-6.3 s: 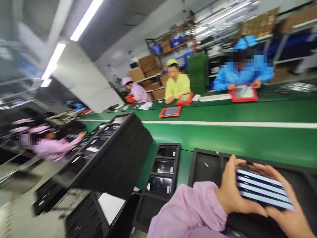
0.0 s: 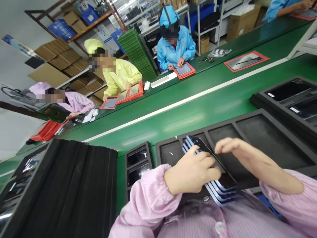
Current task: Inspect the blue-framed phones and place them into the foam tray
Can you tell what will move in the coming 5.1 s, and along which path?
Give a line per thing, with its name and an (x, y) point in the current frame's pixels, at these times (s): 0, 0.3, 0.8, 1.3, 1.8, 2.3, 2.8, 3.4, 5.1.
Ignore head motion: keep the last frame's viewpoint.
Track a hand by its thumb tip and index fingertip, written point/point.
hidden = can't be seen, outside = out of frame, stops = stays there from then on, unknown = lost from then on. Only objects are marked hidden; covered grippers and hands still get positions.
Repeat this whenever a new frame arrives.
blue-framed phone: (216, 165) (207, 159) (210, 158) (210, 160) (210, 159) (210, 161) (209, 159) (213, 161) (206, 181)
blue-framed phone: (212, 170) (204, 161) (206, 159) (206, 162) (206, 161) (206, 162) (205, 161) (209, 162) (181, 153)
blue-framed phone: (209, 174) (201, 163) (202, 161) (202, 163) (201, 163) (201, 164) (200, 163) (205, 162) hidden
blue-framed phone: (205, 178) (197, 165) (198, 162) (197, 165) (196, 164) (196, 166) (196, 164) (201, 164) hidden
left hand: (208, 173)/(215, 173) (209, 166)/(209, 167) (195, 139)/(189, 131) (195, 146)/(193, 134) (196, 147)/(193, 133) (196, 144)/(193, 135) (197, 154)/(194, 134) (208, 170)/(199, 172) (189, 168)/(198, 156)
right hand: (241, 157)/(221, 153) (195, 137)/(193, 131) (196, 137)/(193, 132) (201, 141)/(194, 136) (201, 144)/(193, 134) (198, 143)/(194, 136) (202, 149)/(194, 133) (195, 150)/(199, 128) (212, 181)/(209, 179)

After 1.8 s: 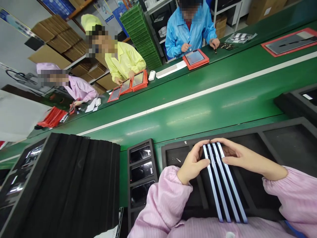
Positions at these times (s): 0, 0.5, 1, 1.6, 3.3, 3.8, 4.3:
blue-framed phone: (232, 182) (231, 182) (232, 182) (235, 183) (241, 233) (236, 207) outside
blue-framed phone: (226, 182) (225, 182) (225, 182) (228, 182) (200, 178) (197, 171) (247, 235)
left hand: (214, 163)/(209, 143) (213, 157)/(208, 144) (216, 173)/(210, 143) (228, 193)/(214, 192) (215, 208)/(221, 183) (213, 196)/(212, 175) (242, 227)/(228, 180)
right hand: (219, 159)/(208, 142) (214, 155)/(208, 144) (222, 166)/(208, 140) (210, 164)/(215, 134) outside/(242, 227) (238, 188)/(238, 179) outside

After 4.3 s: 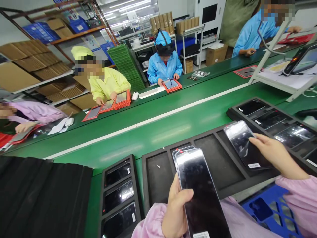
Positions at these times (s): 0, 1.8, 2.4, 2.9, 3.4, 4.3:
blue-framed phone: (246, 147) (236, 148) stops
blue-framed phone: (201, 195) (191, 179) (216, 160) (205, 161) stops
blue-framed phone: hidden (163, 165) (188, 185) (198, 196) (191, 194) hidden
blue-framed phone: hidden hidden (165, 173) (175, 180) (163, 167) (188, 202)
left hand: (196, 189)/(191, 165) (173, 172)/(174, 165) (176, 178)/(173, 168) (192, 194)/(187, 171) (179, 185)/(176, 169) (177, 181)/(179, 169)
right hand: (248, 138)/(249, 139) (186, 154)/(191, 152) (214, 145)/(216, 145) (193, 159)/(192, 166) (203, 214)/(191, 215) (181, 167)/(192, 175)

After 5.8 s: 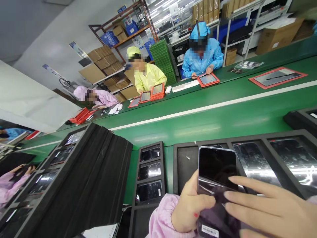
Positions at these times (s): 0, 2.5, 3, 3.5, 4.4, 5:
blue-framed phone: (215, 146) (215, 146) (215, 146) (215, 146) (227, 166) (222, 165)
blue-framed phone: (218, 192) hidden (192, 164) stops
right hand: (248, 226)/(238, 218) outside unknown

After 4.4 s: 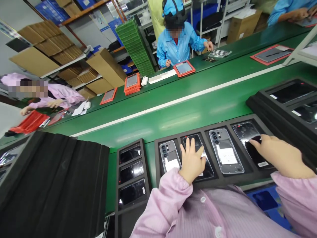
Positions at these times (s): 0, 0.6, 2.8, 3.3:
blue-framed phone: (198, 157) (184, 160) (197, 157) (197, 157)
left hand: (200, 156)/(201, 148) (185, 153)/(187, 149) (169, 180)/(171, 169) (173, 165)/(166, 149)

